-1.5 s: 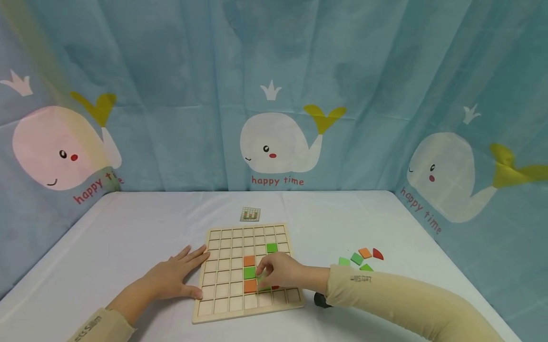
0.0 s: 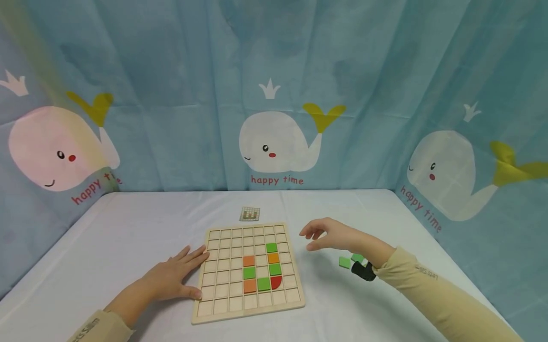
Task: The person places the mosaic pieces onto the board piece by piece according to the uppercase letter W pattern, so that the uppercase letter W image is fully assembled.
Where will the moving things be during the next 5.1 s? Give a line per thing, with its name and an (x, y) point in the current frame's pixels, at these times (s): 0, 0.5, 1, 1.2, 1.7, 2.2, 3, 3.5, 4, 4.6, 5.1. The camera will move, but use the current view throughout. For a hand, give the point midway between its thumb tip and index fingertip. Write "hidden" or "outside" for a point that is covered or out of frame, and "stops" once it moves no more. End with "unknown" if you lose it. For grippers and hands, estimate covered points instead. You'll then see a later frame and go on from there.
orange square tile: (365, 253) (365, 253) (365, 253) (365, 253) (365, 253) (365, 253) (365, 251) (361, 245) (347, 245) (329, 237) (313, 245)
right hand: (298, 245) (320, 242) (340, 243) (348, 244) (363, 255) (365, 257) (365, 256) (359, 252) (345, 250) (325, 241) (310, 249)

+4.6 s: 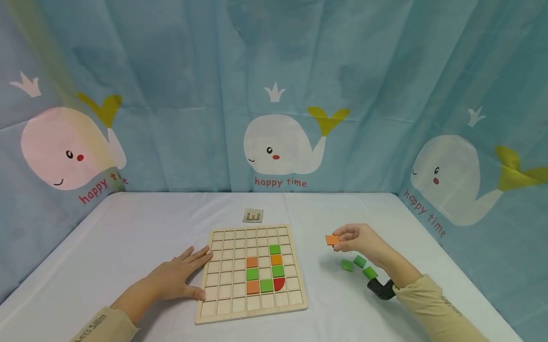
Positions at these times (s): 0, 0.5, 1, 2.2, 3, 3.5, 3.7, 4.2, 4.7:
orange square tile: (332, 239) (316, 247) (299, 251) (263, 258) (240, 256) (227, 258) (228, 261) stops
right hand: (328, 244) (313, 251) (295, 255) (258, 263) (232, 261) (221, 262) (221, 265) (221, 269) (229, 260)

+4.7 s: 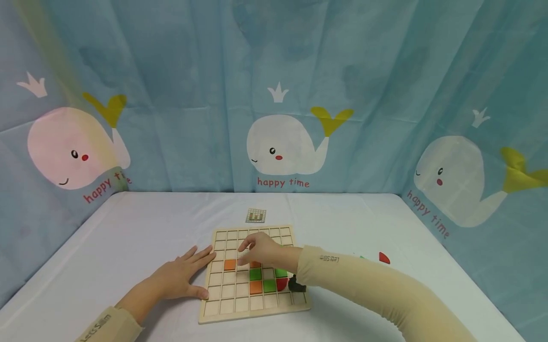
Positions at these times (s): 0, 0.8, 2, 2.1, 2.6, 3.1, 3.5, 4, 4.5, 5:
right hand: (232, 260) (284, 239) (331, 242) (334, 244) (347, 250) (350, 257) (349, 260) (356, 264) stops

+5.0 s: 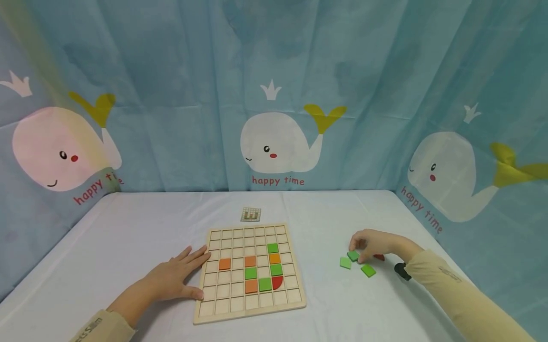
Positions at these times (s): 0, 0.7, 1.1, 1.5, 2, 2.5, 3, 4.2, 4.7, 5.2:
teal green square tile: (354, 256) (338, 239) (325, 241) (316, 243) (303, 246) (290, 254) (280, 261) (245, 279) (239, 288) (237, 288)
right hand: (351, 260) (335, 244) (322, 246) (313, 247) (299, 249) (287, 258) (275, 263) (240, 281) (234, 289) (235, 288)

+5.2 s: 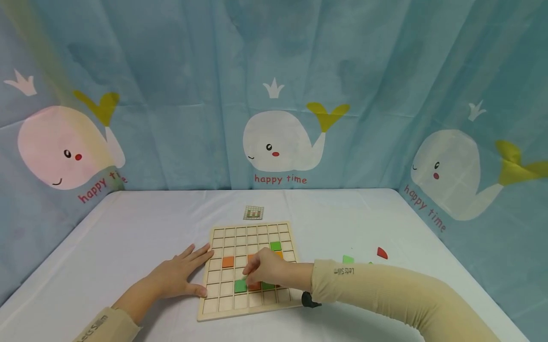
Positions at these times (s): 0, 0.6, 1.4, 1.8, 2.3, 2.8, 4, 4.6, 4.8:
right hand: (238, 285) (261, 263) (319, 232) (337, 230) (350, 242) (361, 255) (369, 273) (371, 268) (375, 263)

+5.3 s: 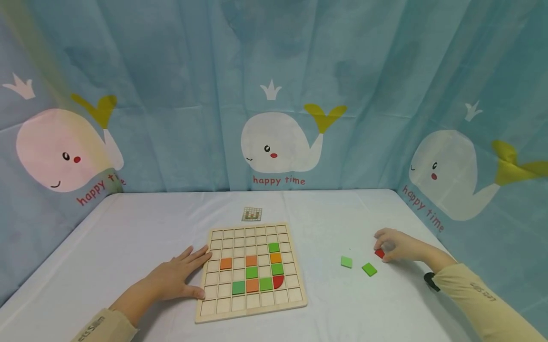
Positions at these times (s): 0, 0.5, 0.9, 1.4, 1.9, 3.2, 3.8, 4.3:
red quarter-circle tile: (379, 253) (383, 253) (378, 250) (364, 241) (345, 234) (302, 248) (285, 259) (264, 264)
right hand: (376, 260) (378, 261) (376, 254) (361, 243) (337, 235) (294, 247) (276, 258) (258, 264)

